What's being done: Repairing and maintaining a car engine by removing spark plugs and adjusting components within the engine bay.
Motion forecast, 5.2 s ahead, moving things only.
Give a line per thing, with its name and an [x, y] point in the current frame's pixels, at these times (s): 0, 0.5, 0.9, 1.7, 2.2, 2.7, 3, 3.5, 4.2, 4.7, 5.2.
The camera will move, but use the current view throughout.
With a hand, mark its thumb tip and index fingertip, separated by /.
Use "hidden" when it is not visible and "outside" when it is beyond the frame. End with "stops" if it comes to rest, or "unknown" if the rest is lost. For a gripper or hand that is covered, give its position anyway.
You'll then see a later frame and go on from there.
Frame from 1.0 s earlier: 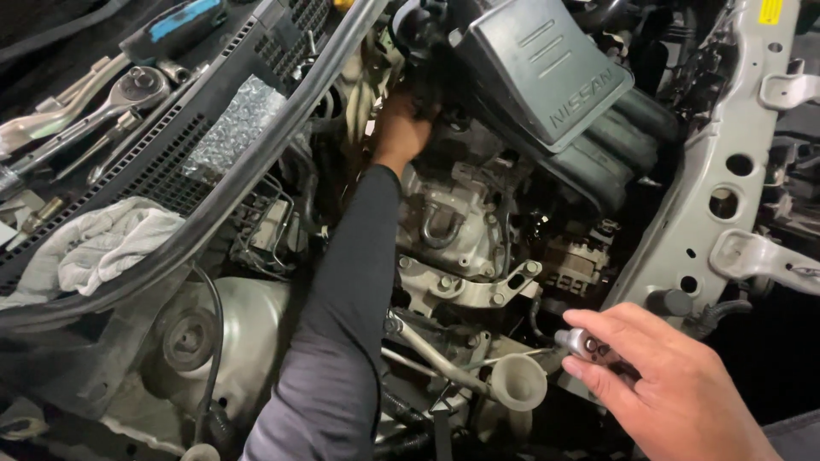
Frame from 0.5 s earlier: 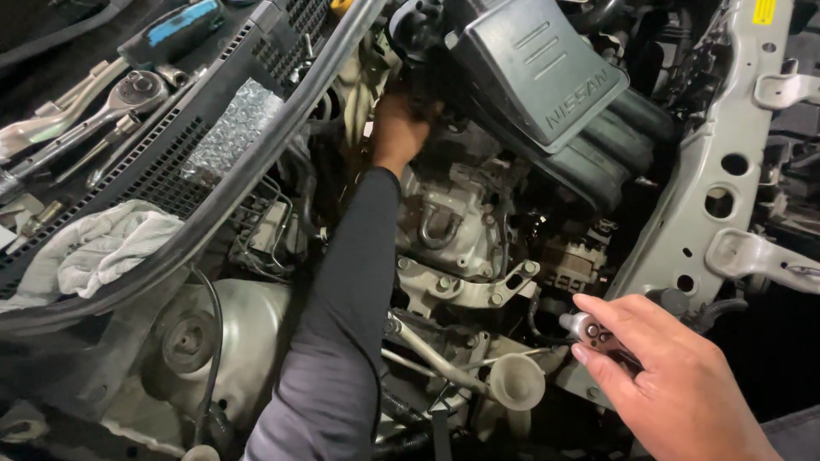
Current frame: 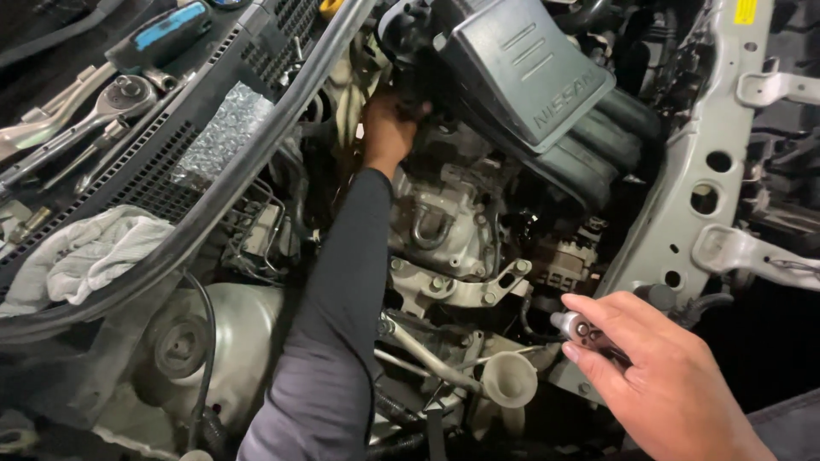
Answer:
small chrome ratchet wrench with socket: [591, 336] [592, 336] [593, 334] [586, 337] [526, 238] hidden hidden hidden [407, 121] [414, 106] hidden
left hand: [428, 108]/[418, 102] [423, 114]/[419, 106] [421, 122]/[417, 111] [426, 122]/[415, 99] [432, 105]/[435, 93] [415, 116]/[411, 96] [434, 106]/[433, 83] [428, 85]/[429, 61] [427, 86]/[434, 64] [416, 85]/[420, 45] [430, 88]/[438, 49]
right hand: [571, 355]/[570, 304] [571, 354]/[570, 303] [571, 351]/[570, 299] [565, 352]/[574, 299] [529, 257]/[525, 227] [463, 169]/[462, 142] [476, 143]/[466, 107] [473, 133]/[460, 98] [386, 189]/[393, 170] [376, 175]/[401, 159] [393, 178]/[408, 159]

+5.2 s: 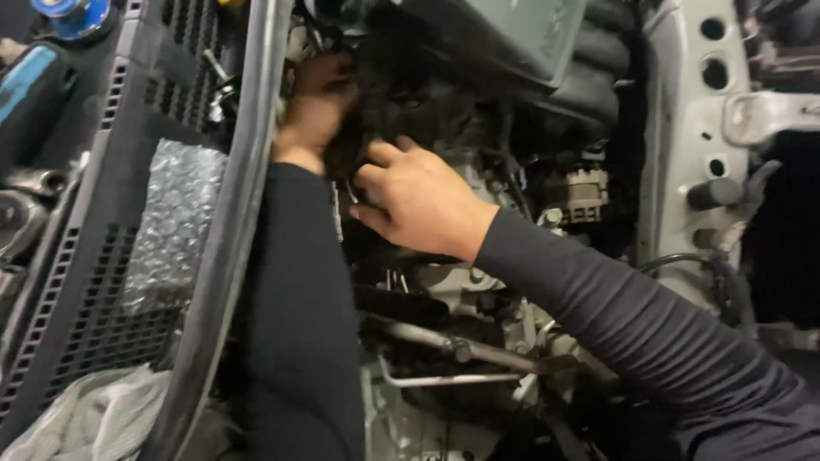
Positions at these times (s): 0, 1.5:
left hand: [363, 101]/[358, 58] [350, 134]/[348, 123]
right hand: [358, 216]/[367, 190] [416, 111]/[418, 98]

